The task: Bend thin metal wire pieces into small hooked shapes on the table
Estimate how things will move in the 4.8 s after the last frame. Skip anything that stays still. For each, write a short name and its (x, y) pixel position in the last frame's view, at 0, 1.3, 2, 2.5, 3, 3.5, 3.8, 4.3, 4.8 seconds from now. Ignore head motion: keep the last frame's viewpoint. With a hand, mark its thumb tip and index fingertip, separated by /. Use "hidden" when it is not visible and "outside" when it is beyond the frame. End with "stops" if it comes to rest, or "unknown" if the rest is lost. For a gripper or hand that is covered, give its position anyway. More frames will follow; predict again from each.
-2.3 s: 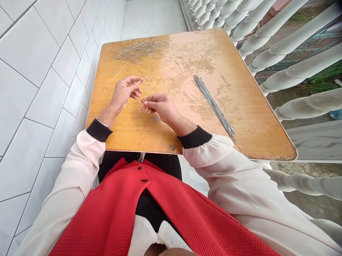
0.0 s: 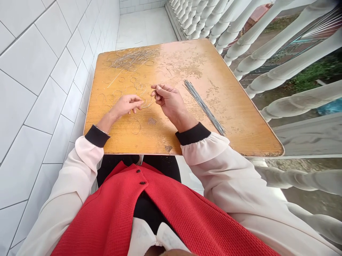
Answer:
thin bent metal wire: (152, 94) (150, 91) (148, 91) (145, 96) (140, 99) stops
left hand: (144, 101)/(142, 104) (142, 106)/(146, 106) (145, 109)/(147, 112) (145, 92)/(142, 95) (139, 96)/(137, 100) (141, 95)/(137, 100) (140, 95)/(137, 99) (139, 99)/(137, 102) (140, 106)/(138, 109)
right hand: (151, 85)/(151, 89) (151, 92)/(150, 93) (148, 93)/(148, 96) (144, 99)/(142, 104) (143, 100)/(144, 109) (143, 99)/(144, 105) (141, 100)/(142, 105) (142, 99)/(143, 105) (143, 101)/(142, 104)

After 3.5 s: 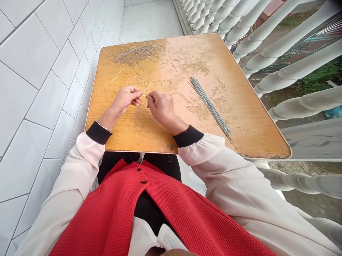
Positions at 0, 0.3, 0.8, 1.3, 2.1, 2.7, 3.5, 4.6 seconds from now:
thin bent metal wire: (144, 95) (143, 95) (144, 96) (144, 96) (145, 97) (144, 96) (145, 94) (154, 93)
left hand: (145, 91)/(140, 96) (143, 91)/(140, 95) (142, 95)/(140, 98) (144, 102)/(141, 106) (145, 92)/(144, 95) (144, 89)/(142, 92) (144, 90)/(141, 93) (149, 109)/(151, 108)
right hand: (146, 96)/(147, 102) (144, 96)/(145, 102) (146, 96)/(146, 101) (147, 97)/(145, 101) (144, 99)/(144, 102) (140, 98)/(143, 103) (144, 90)/(145, 96) (152, 82)/(153, 92)

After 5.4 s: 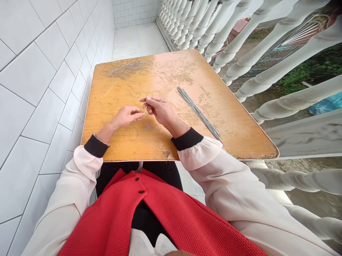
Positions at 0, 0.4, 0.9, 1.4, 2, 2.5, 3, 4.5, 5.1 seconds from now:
thin bent metal wire: (144, 103) (144, 101) (145, 102) (143, 102) (138, 105) (135, 104) (132, 103) (135, 103) (136, 103)
left hand: (143, 114)/(142, 117) (140, 108)/(138, 112) (142, 109)/(141, 110) (143, 109)/(142, 111) (137, 102)/(137, 106) (135, 103)/(135, 105) (133, 97)/(134, 98) (135, 100)/(135, 100) (136, 100)/(136, 102)
right hand: (141, 96)/(142, 104) (141, 98)/(144, 103) (145, 97)/(146, 101) (141, 99)/(144, 103) (134, 105)/(139, 110) (138, 110)/(140, 112) (134, 113)/(138, 115) (137, 106)/(138, 111) (135, 108)/(137, 112)

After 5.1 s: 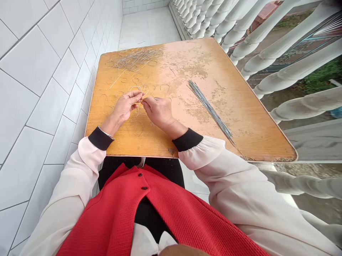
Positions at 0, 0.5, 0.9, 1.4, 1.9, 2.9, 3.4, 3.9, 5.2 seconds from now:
thin bent metal wire: (142, 97) (136, 95) (135, 95) (137, 95) (141, 99) (143, 99) (143, 96) (146, 98) (151, 96)
left hand: (143, 93)/(143, 95) (137, 89)/(137, 90) (136, 89)/(136, 90) (138, 94)/(139, 95) (140, 99)/(141, 100) (143, 100)/(141, 101) (141, 96)/(142, 96) (144, 99)/(144, 100) (140, 107)/(145, 111)
right hand: (141, 101)/(142, 106) (141, 108)/(140, 104) (139, 100)/(141, 107) (140, 100)/(141, 109) (145, 101)/(145, 106) (144, 102)/(144, 106) (146, 99)/(146, 105) (144, 100)/(147, 109) (149, 92)/(151, 98)

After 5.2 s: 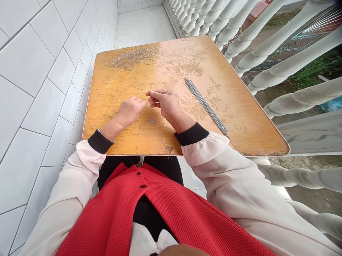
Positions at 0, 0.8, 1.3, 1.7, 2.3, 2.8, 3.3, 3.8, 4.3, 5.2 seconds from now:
thin bent metal wire: (148, 95) (147, 95) (146, 96) (148, 95) (148, 97) (148, 93) (151, 90) (149, 93) (147, 94) (144, 103)
left hand: (138, 106)/(143, 110) (141, 105)/(142, 103) (145, 103)/(145, 107) (147, 104)/(145, 106) (147, 107)/(148, 109) (142, 104)/(144, 102) (144, 104)/(145, 102) (143, 110)/(145, 114) (136, 88)/(136, 96) (137, 99)/(137, 103)
right hand: (146, 90)/(148, 97) (144, 92)/(146, 97) (143, 95)/(144, 99) (145, 95)/(148, 99) (146, 97)/(147, 100) (147, 94)/(148, 95) (151, 92)/(150, 93) (149, 94)/(150, 97) (147, 96)/(148, 99) (146, 90)/(147, 96)

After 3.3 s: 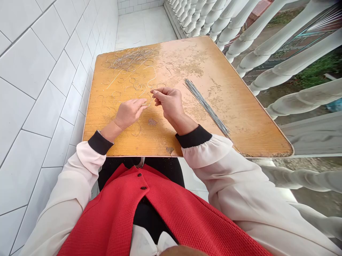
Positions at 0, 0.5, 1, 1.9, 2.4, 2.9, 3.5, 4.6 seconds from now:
thin bent metal wire: (151, 91) (149, 94) (147, 95) (144, 104) (146, 112) (146, 114) (149, 110) (138, 107)
left hand: (144, 105)/(145, 103) (143, 111)/(145, 115) (136, 89)/(136, 97) (137, 100)/(137, 104) (144, 111)/(144, 114) (144, 113)/(143, 116) (145, 110)/(144, 114) (132, 86)/(131, 92)
right hand: (151, 93)/(150, 94) (149, 95)/(150, 98) (147, 97)/(148, 100) (146, 91)/(147, 97) (144, 95)/(141, 98) (148, 98)/(139, 98) (154, 87)/(146, 88) (137, 107)/(141, 111)

